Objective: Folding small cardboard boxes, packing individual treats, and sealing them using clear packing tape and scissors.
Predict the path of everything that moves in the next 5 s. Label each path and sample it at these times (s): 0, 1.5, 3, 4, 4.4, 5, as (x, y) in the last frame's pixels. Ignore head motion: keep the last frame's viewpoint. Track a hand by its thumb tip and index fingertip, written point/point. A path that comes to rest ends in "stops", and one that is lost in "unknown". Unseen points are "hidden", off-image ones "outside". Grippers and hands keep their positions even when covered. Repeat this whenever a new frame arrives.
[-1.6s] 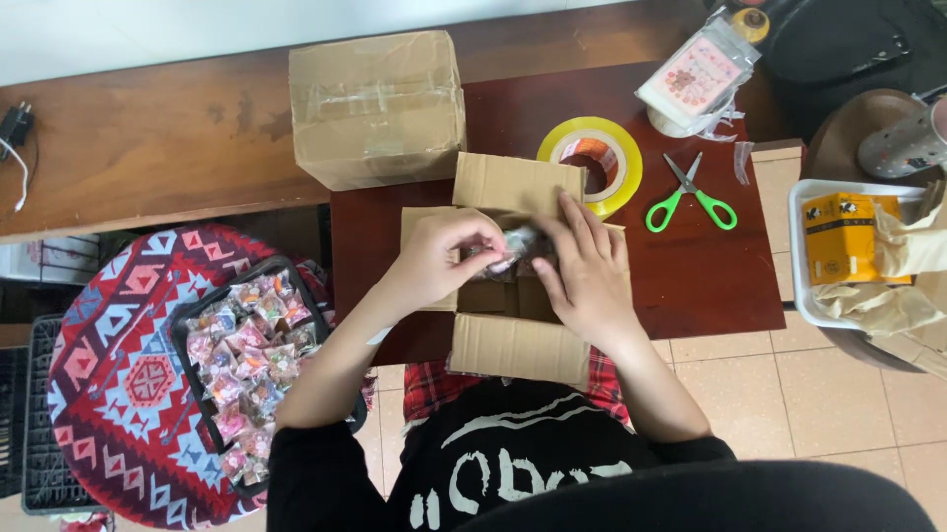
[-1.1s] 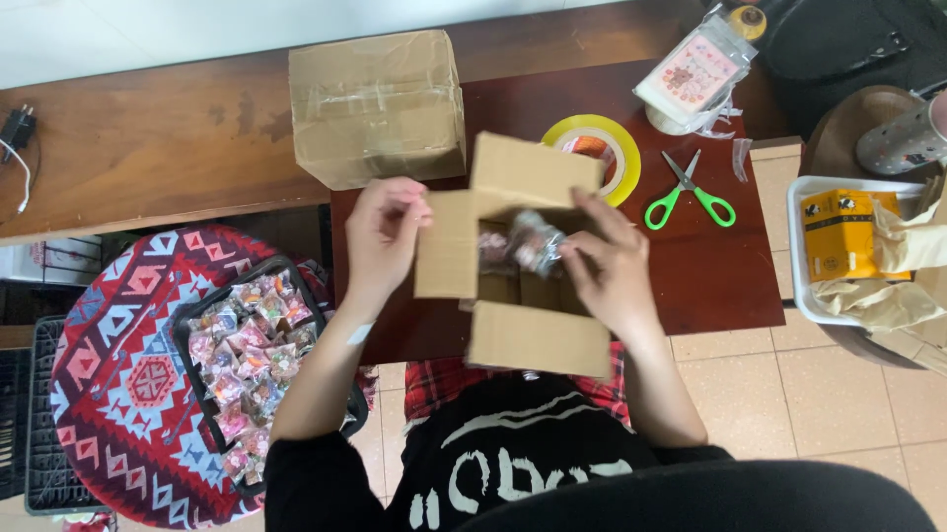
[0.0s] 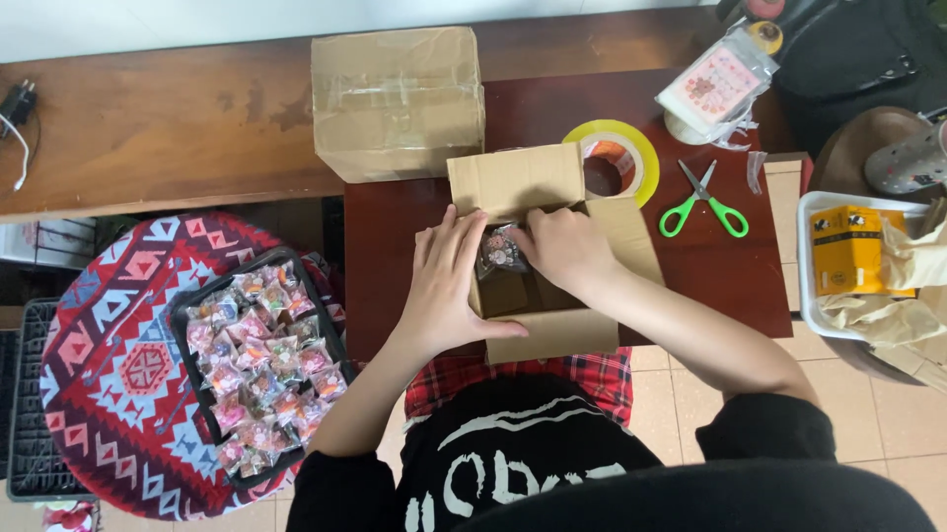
open cardboard box: (539, 254) (518, 260) (495, 259) stops
wrapped dark treat with pink flower: (503, 250) (458, 248) stops
wrapped brown treat with flower: hidden (270, 285) (512, 253) (504, 248) (500, 245) (491, 247)
left hand: (526, 336)/(479, 214) (283, 295)/(268, 278) (495, 255)/(503, 233) (472, 275)/(477, 245) (471, 263)/(472, 241) (459, 261)/(456, 253)
right hand: (513, 236)/(544, 242) (479, 345)/(506, 234) (529, 241)/(526, 210) (530, 239)/(529, 240) (526, 256)/(522, 241) (527, 250)/(510, 248)

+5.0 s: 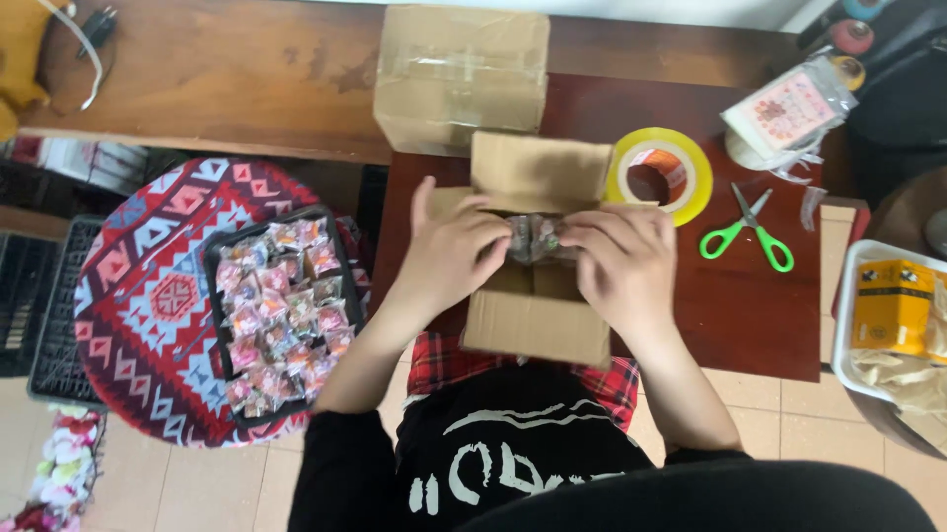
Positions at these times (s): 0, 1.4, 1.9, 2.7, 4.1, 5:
open cardboard box: (539, 248) (559, 231) stops
wrapped brown treat with flower: (536, 238) (567, 224) stops
wrapped blue-grey treat: hidden (264, 333) (348, 223) (388, 171) (398, 180) (398, 180)
wrapped brown-green treat: hidden (285, 306) (395, 254) (433, 169) (448, 182) (448, 182)
wrapped pink-orange treat: hidden hidden hidden hidden (240, 266) (406, 224)
wrapped pink treat: hidden hidden hidden hidden (280, 326) (446, 220)
left hand: (506, 244)/(503, 237) (295, 329)/(257, 328) (373, 232)/(342, 201) (390, 189)/(391, 140) (271, 284)/(252, 272) (295, 308)/(276, 291)
right hand: (581, 245)/(566, 239) (304, 321)/(281, 293) (391, 278)/(386, 241) (451, 180)/(443, 139) (301, 351)/(286, 335) (320, 367)/(296, 339)

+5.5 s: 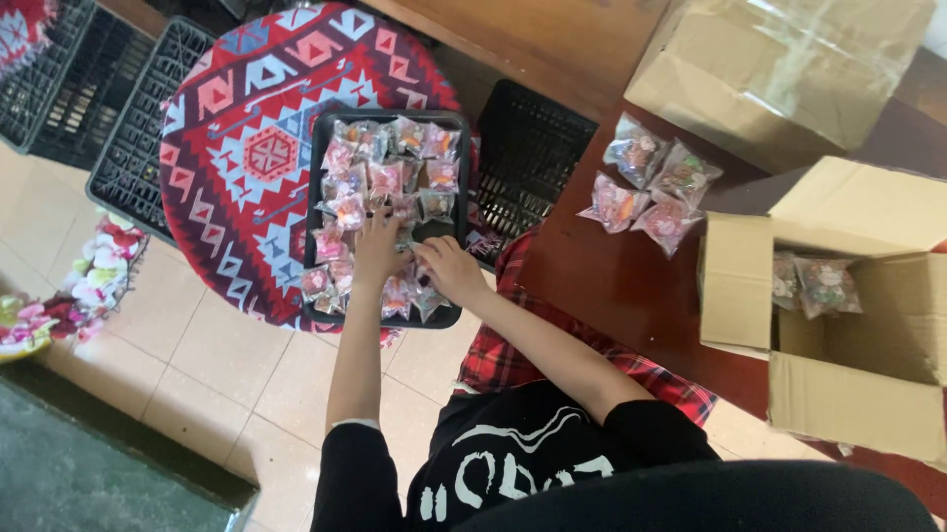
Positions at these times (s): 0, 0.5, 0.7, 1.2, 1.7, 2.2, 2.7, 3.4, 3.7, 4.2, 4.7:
open cardboard box: (843, 307) (843, 307) (843, 307) (843, 307) (855, 339) (841, 343) (839, 341) (837, 339) (830, 339) (824, 338) (833, 338)
wrapped dark green treat: (392, 219) (565, 240) (632, 257) (715, 234) (869, 334) (753, 346) (754, 341) (790, 354) (790, 354) (790, 354) (770, 354)
wrapped pink treat: (422, 270) (629, 260) (645, 264) (677, 279) stops
left hand: (407, 254)/(399, 221) (552, 264)/(564, 224) (601, 275)/(626, 240) (649, 249)/(697, 200) (765, 373)/(825, 275) (745, 401)/(739, 316) (742, 397)/(739, 314) (746, 401)/(741, 316) (742, 399)/(739, 315) (735, 399)/(773, 286) (735, 396)/(784, 279)
right hand: (427, 274)/(417, 248) (606, 277)/(612, 254) (624, 278)/(652, 232) (775, 525)/(743, 484) (833, 337)/(853, 303) (745, 355)/(747, 323) (752, 318)/(748, 308) (823, 342)/(815, 326) (818, 314)/(825, 305) (777, 298)/(778, 289) (754, 342)/(749, 313)

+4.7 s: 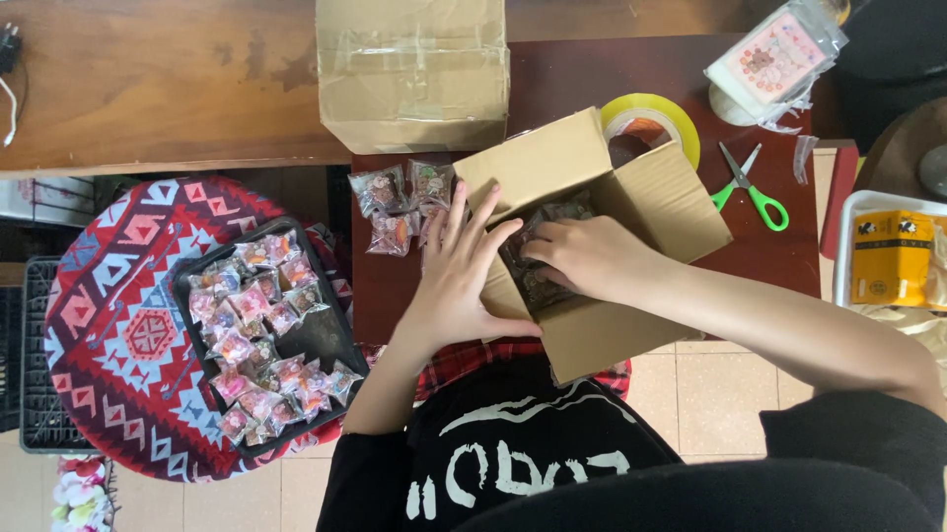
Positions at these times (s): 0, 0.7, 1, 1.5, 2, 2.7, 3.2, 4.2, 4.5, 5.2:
wrapped pink-orange treat: (391, 233) (389, 227) (573, 237) (570, 219) (565, 213) (562, 234) (556, 235) (595, 202) (564, 223) (565, 222)
left hand: (539, 330)/(514, 220) (393, 247)/(384, 205) (569, 257)/(557, 209) (549, 229)/(547, 177) (450, 290)/(424, 244) (567, 262)/(548, 208) (553, 247)/(529, 165) (512, 235)/(515, 227) (533, 278)/(533, 252) (434, 263)/(408, 237)
right hand: (547, 275)/(531, 254) (593, 250)/(587, 230) (652, 215)/(638, 177) (618, 237)/(603, 208) (598, 242)/(570, 234) (595, 221)/(595, 212) (594, 232)/(585, 206) (590, 216)/(610, 210) (578, 239)/(562, 216) (576, 215)/(577, 204)

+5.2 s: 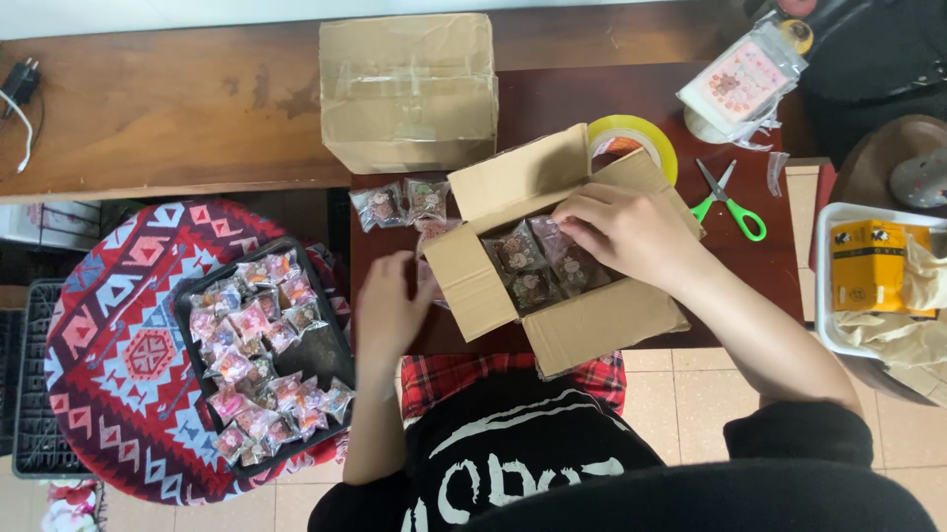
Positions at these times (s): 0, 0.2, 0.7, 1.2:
open cardboard box: (556, 251) (556, 251) (556, 251) (585, 260)
wrapped pink treat: (428, 281) (435, 274) (473, 263) (534, 277)
left hand: (432, 278)/(407, 254) (455, 286)/(430, 259) (499, 268)/(465, 240) (552, 344)/(513, 239)
right hand: (565, 229)/(565, 219) (563, 236)/(560, 215) (531, 287)/(508, 229) (547, 296)/(555, 258)

